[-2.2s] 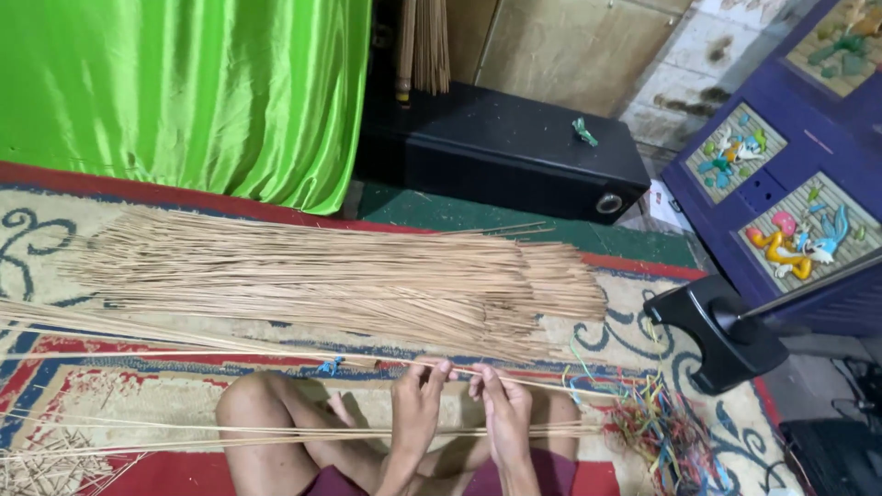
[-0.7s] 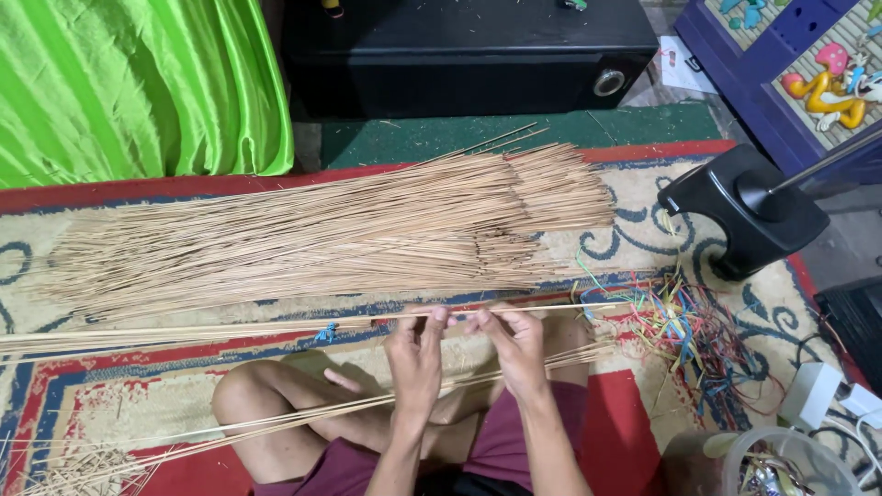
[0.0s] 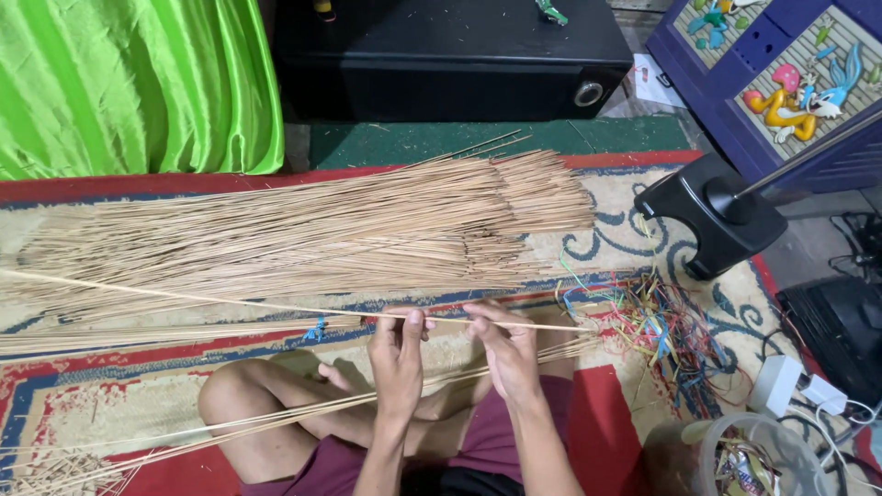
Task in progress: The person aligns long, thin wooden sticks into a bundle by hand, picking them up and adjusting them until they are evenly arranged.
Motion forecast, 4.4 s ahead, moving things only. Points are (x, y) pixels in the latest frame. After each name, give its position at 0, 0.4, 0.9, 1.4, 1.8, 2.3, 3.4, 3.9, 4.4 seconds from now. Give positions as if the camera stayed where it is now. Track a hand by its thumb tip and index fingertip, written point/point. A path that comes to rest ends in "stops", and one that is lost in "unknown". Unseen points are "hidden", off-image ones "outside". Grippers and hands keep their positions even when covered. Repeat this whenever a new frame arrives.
single thin wooden stick: (289, 307) (281, 320) (267, 322) (265, 326) (272, 325) (271, 336) (271, 358) (271, 348) (269, 355)
left hand: (415, 313)/(425, 317) (399, 319)/(408, 320) (385, 317)/(392, 320) (396, 319)/(404, 317) (380, 321)/(390, 319) (373, 321)/(384, 320) (378, 327)/(393, 328) (373, 329)/(386, 326) (382, 336)/(397, 336)
right hand: (475, 323)/(468, 309) (486, 314)/(479, 298) (497, 307)/(481, 297) (505, 311)/(476, 318) (486, 334)/(478, 318) (498, 316)/(481, 325) (500, 310)/(491, 319) (495, 321)/(488, 303) (498, 305)/(497, 327)

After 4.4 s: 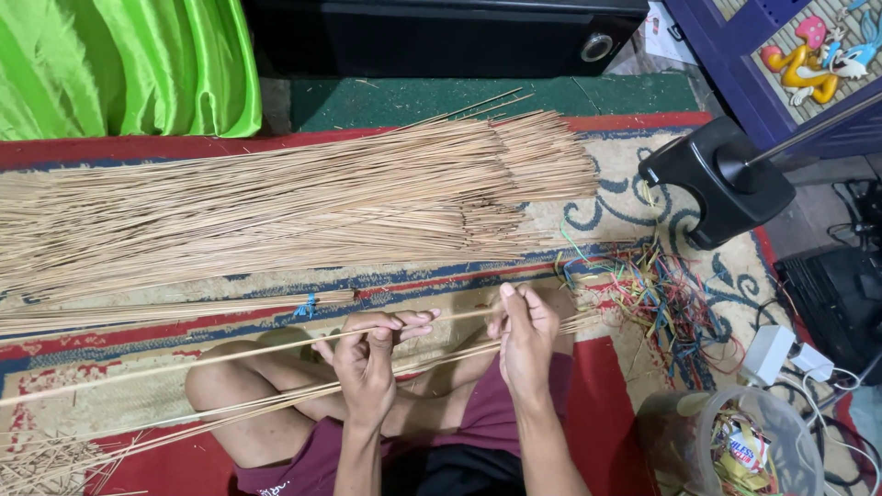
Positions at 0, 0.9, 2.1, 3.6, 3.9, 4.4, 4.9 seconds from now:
single thin wooden stick: (255, 351) (254, 347) (258, 345) (231, 309) (235, 325) (238, 341) (238, 357)
left hand: (381, 329)/(397, 328) (380, 324)/(394, 318) (375, 319)/(388, 314) (375, 310)/(389, 302) (362, 318)/(373, 309) (351, 329)/(363, 323) (347, 334)/(354, 328)
right hand: (505, 289)/(504, 313) (507, 297)/(494, 320) (453, 322)/(446, 325) (484, 317)/(482, 308) (503, 308)/(486, 310) (508, 296)/(491, 305) (502, 310)/(485, 305)

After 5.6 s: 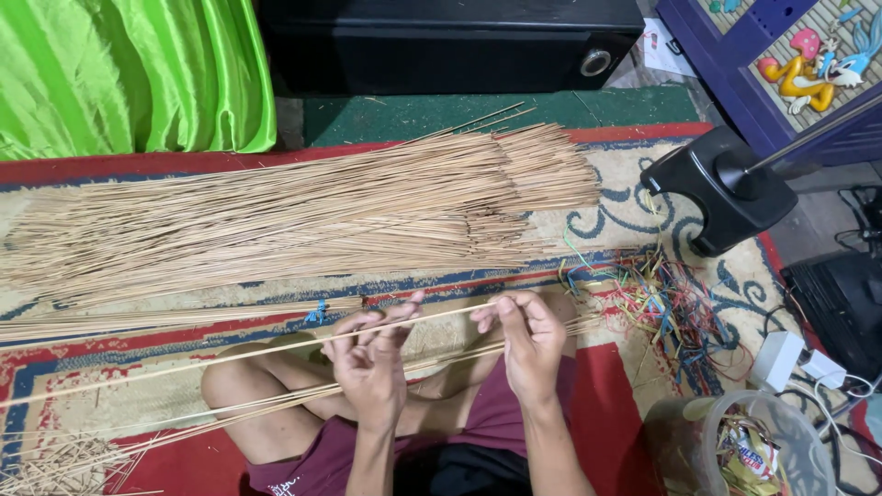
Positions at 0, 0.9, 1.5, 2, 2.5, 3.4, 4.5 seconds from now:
single thin wooden stick: (251, 354) (256, 384) (258, 397) (253, 368) (197, 351) (211, 339) (205, 341)
left hand: (385, 333)/(376, 320) (407, 338)/(404, 337) (410, 336)/(407, 334) (402, 330)/(399, 326) (411, 320)/(412, 312) (383, 322)/(387, 315) (373, 326)/(387, 316)
right hand: (502, 301)/(490, 305) (527, 314)/(499, 318) (491, 309)/(480, 316) (489, 324)/(488, 279) (482, 302)/(477, 325) (545, 285)/(542, 336) (482, 323)/(479, 327)

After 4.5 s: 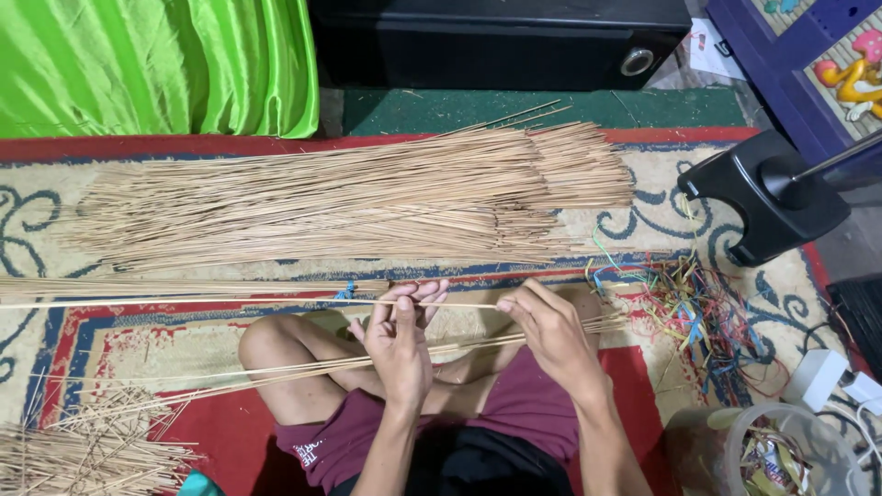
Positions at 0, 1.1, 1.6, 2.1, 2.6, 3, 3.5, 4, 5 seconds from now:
single thin wooden stick: (251, 300) (361, 294) hidden hidden hidden hidden hidden hidden hidden
left hand: (402, 300)/(415, 292) (119, 315)/(123, 270) (431, 362)/(432, 346) (436, 355)/(431, 356) (441, 349)/(433, 357) (437, 350)/(436, 354) (438, 350)/(435, 354) (440, 342)/(437, 355) (440, 334)/(425, 347)
right hand: (507, 306)/(503, 310) (556, 302)/(547, 298) (490, 331)/(487, 334) (492, 340)/(492, 343) (493, 337)/(491, 339) (493, 335)/(490, 337) (495, 335)/(489, 334) (498, 334)/(488, 331) (476, 315)/(480, 314)

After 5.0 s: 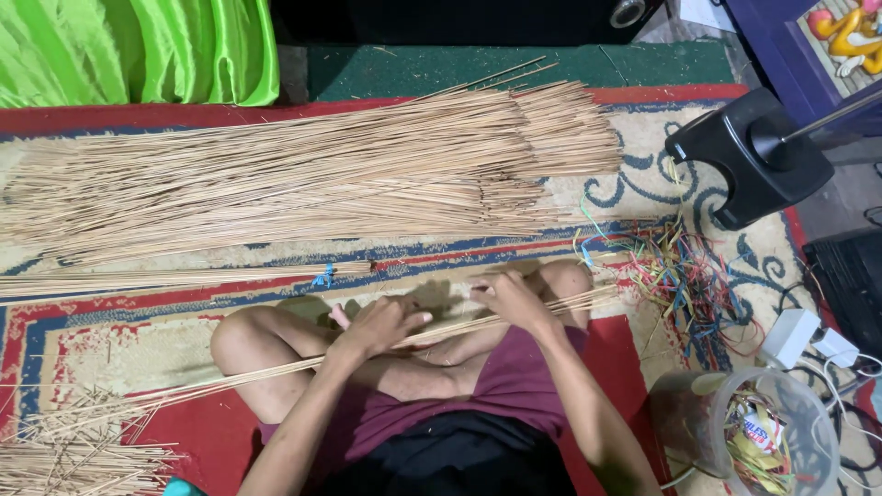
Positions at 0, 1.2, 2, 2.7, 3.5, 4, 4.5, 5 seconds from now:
single thin wooden stick: hidden (395, 208) (600, 269) (604, 316) (606, 325) (619, 324) (610, 331) (608, 326)
left hand: (428, 319)/(412, 332) (297, 198)/(307, 184) (395, 289)/(425, 289) (433, 338)/(441, 329) (445, 348)/(454, 340) (444, 335)/(452, 325) (439, 340)/(449, 344) (449, 339)/(452, 330)
right hand: (465, 297)/(468, 295) (487, 200)/(482, 198) (522, 270)/(513, 268) (499, 334)/(493, 321) (490, 342)/(493, 336) (489, 325)/(484, 284) (495, 322)/(492, 296) (501, 324)/(495, 299)

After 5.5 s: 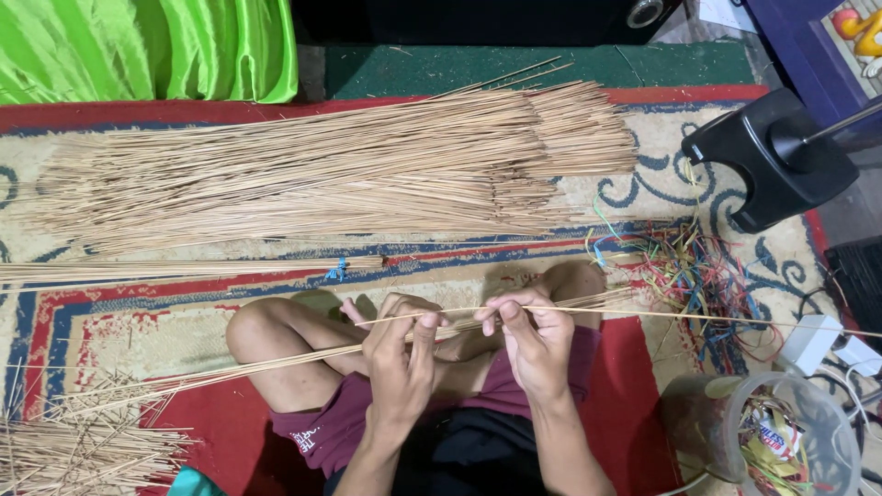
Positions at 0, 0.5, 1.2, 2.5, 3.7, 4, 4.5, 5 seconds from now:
single thin wooden stick: (620, 313) (617, 299) (592, 298) (572, 299) (477, 312) (520, 308) (557, 301) (551, 302)
left hand: (431, 314)/(446, 325) (426, 316)/(435, 331) (440, 310)/(448, 314) (430, 302)/(444, 312) (451, 312)/(471, 310) (434, 307)/(448, 322) (443, 310)/(460, 305) (430, 313)/(446, 323)

